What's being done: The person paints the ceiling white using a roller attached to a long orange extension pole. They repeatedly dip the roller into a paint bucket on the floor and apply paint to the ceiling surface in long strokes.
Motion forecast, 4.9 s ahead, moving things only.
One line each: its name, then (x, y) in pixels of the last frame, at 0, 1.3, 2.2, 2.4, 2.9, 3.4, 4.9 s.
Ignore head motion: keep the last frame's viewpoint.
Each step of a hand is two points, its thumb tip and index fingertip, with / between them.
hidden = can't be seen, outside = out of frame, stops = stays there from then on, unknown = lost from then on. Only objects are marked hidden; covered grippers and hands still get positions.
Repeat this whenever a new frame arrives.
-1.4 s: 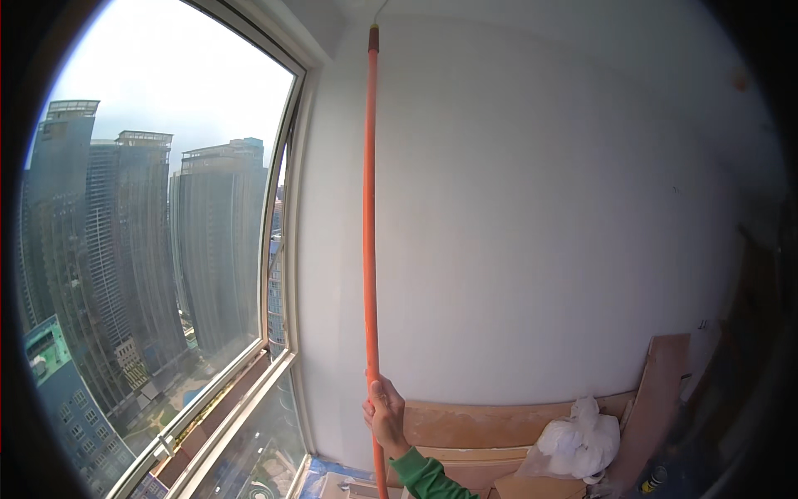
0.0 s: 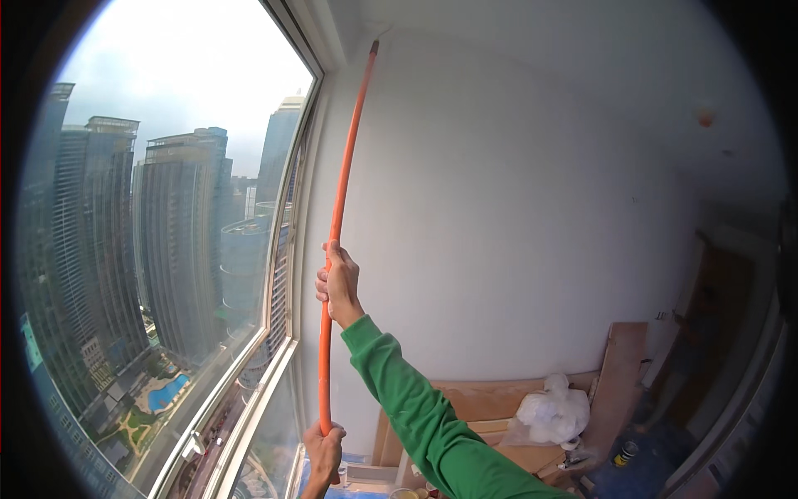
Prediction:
paint roller on orange extension pole: (337, 227) (308, 244) (310, 233) (313, 227) (319, 212) (306, 233) (362, 255)
left hand: (339, 432)/(341, 434) (306, 466)/(319, 473) (295, 455)/(312, 467) (298, 434)/(313, 449) (300, 414)/(317, 433) unknown
right hand: (338, 240)/(322, 248) (303, 290)/(289, 290) (302, 276)/(288, 279) (312, 249)/(298, 257) (319, 224)/(306, 239) (299, 303)/(285, 301) (356, 305)/(341, 303)

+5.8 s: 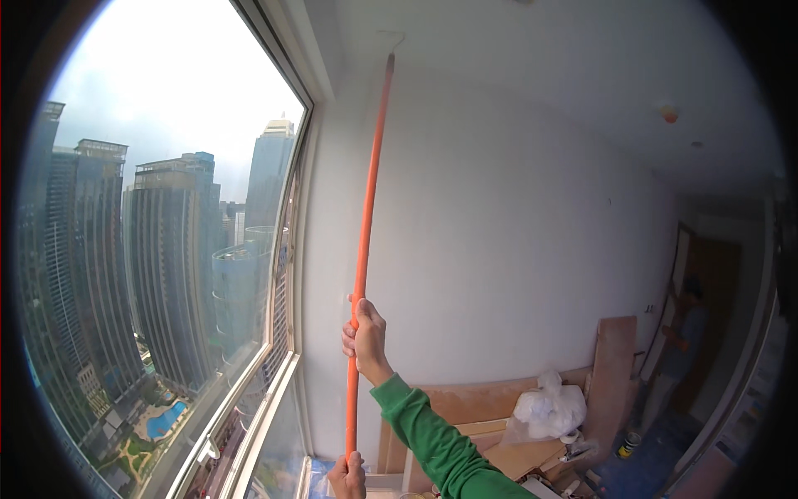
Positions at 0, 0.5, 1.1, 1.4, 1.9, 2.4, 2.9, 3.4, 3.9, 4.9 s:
paint roller on orange extension pole: (363, 256) (373, 250) (399, 257) (409, 270) (416, 259) (417, 274) (399, 260) (404, 250) (431, 259) (473, 268)
left hand: (352, 453)/(360, 461) (360, 428)/(368, 443) (387, 456)/(396, 466) (408, 493)/outside outside outside (392, 457)/(399, 468) (397, 422)/(404, 439) (426, 438)/(427, 452) outside
right hand: (361, 297)/(345, 298) (374, 272)/(358, 275) (405, 289)/(385, 290) (419, 333)/(393, 330) (435, 397)/(404, 386) (426, 370)/(397, 362) (406, 290)/(385, 289) (409, 266)/(391, 270) (438, 283)/(417, 288) (491, 392)/(460, 386)

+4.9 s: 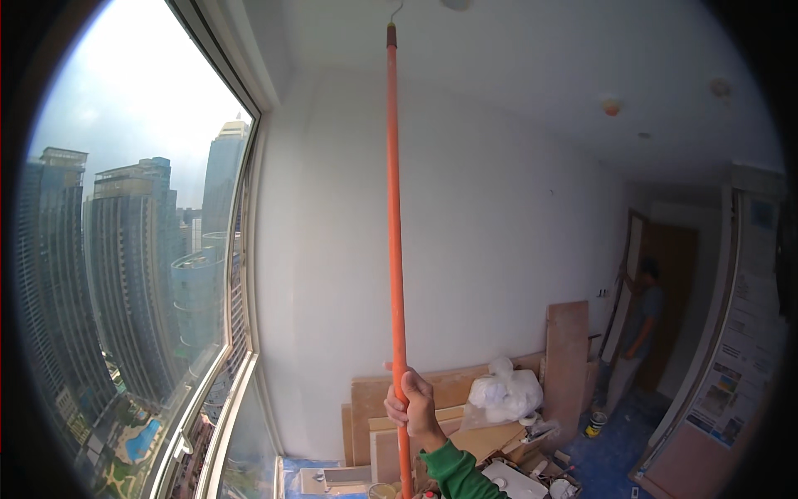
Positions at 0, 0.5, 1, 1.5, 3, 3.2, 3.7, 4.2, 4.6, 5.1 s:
paint roller on orange extension pole: (395, 262) (390, 264) (364, 256) (370, 242) (369, 380) (359, 393) (374, 465) outside outside hidden
left hand: (416, 496)/(413, 491) (411, 489)/(411, 486) (386, 434)/(380, 448) (392, 416)/(387, 427) (417, 450)/(416, 431) (413, 466)/(414, 457) outside outside outside outside
right hand: (409, 369)/(384, 366) (401, 344)/(378, 343) (374, 271)/(354, 277) (378, 256)/(359, 263) outside outside outside outside unknown

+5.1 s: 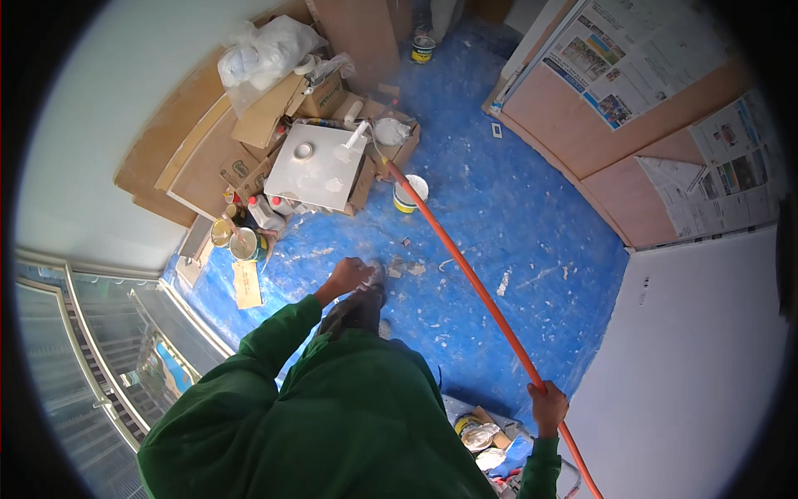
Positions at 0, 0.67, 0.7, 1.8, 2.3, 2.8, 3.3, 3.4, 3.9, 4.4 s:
paint roller on orange extension pole: (484, 294) (504, 271) (505, 268) (500, 247) (459, 211) (464, 212) (471, 218) (471, 217) (470, 219) (478, 230)
left hand: (373, 269)/(366, 276) (310, 261)/(311, 270) (312, 253)/(313, 262) (341, 287)/(342, 295) (342, 297)/(343, 305) (351, 251)/(350, 259) (352, 254)/(351, 262) (352, 255)/(352, 264) (355, 263)/(356, 271) (359, 278)/(360, 285)
right hand: (531, 387)/(539, 390) (526, 301)/(532, 301) (525, 297)/(530, 297) (524, 269)/(523, 272) (522, 277)/(524, 281) (524, 256)/(525, 262) (525, 258)/(526, 264) (526, 259)/(527, 265) (528, 259)/(528, 266) (531, 264)/(533, 270)

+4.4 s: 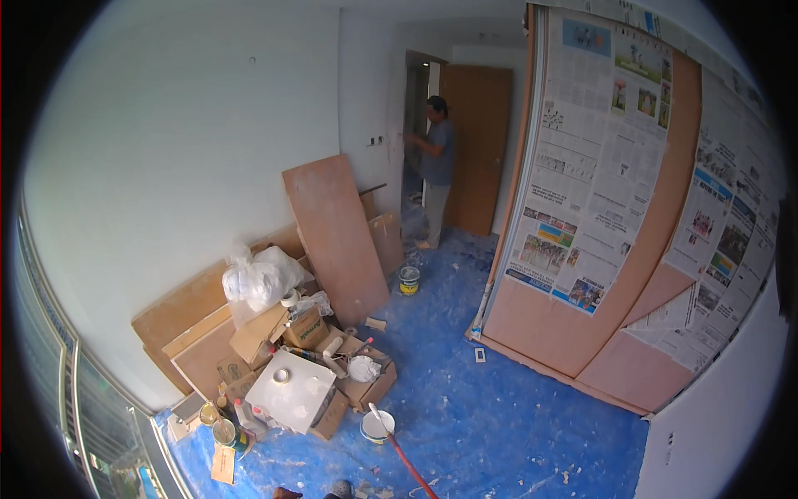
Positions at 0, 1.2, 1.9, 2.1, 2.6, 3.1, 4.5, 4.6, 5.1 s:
paint roller on orange extension pole: (409, 467) (331, 314) (137, 317) (93, 310) (56, 284) (33, 302) hidden hidden hidden
left hand: (299, 489)/(301, 495) (327, 424)/(328, 423) (191, 402)/(200, 398) (119, 376)/(127, 367) (77, 382)/(85, 376) (120, 448)/(136, 453) (69, 405)/(82, 412) (64, 399)/(78, 407) (62, 397)/(75, 406)
right hand: (469, 494)/outside (441, 466)/(448, 468) (263, 463)/(271, 463) (220, 465)/(224, 468) (118, 404)/(123, 416) (56, 370)/(59, 376) unknown

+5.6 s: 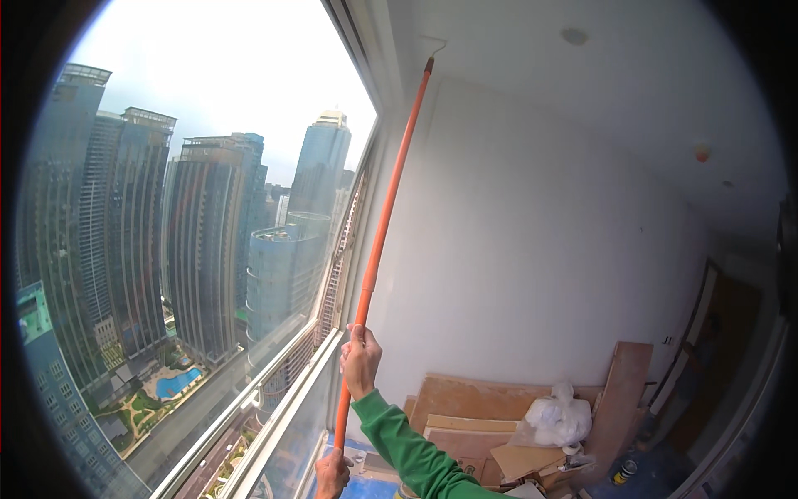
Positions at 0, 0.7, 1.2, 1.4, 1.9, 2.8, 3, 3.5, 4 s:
paint roller on orange extension pole: (373, 264) (359, 273) (363, 276) (363, 271) (372, 264) (379, 237) (377, 235) (369, 252) (365, 270)
left hand: (332, 449)/(349, 466) outside (335, 492)/(341, 488) (325, 465)/(341, 481) (336, 433)/(350, 452) (346, 372)/(355, 396) (344, 370)/(354, 396) (332, 421)/(346, 441) (327, 468)/(343, 484)
right hand: (360, 323)/(345, 329) (335, 387)/(322, 383) (346, 358)/(332, 356) (348, 340)/(335, 341) (360, 310)/(348, 316) (371, 259)/(359, 269) (370, 257)/(360, 262) (359, 291)/(345, 295) (349, 342)/(333, 342)

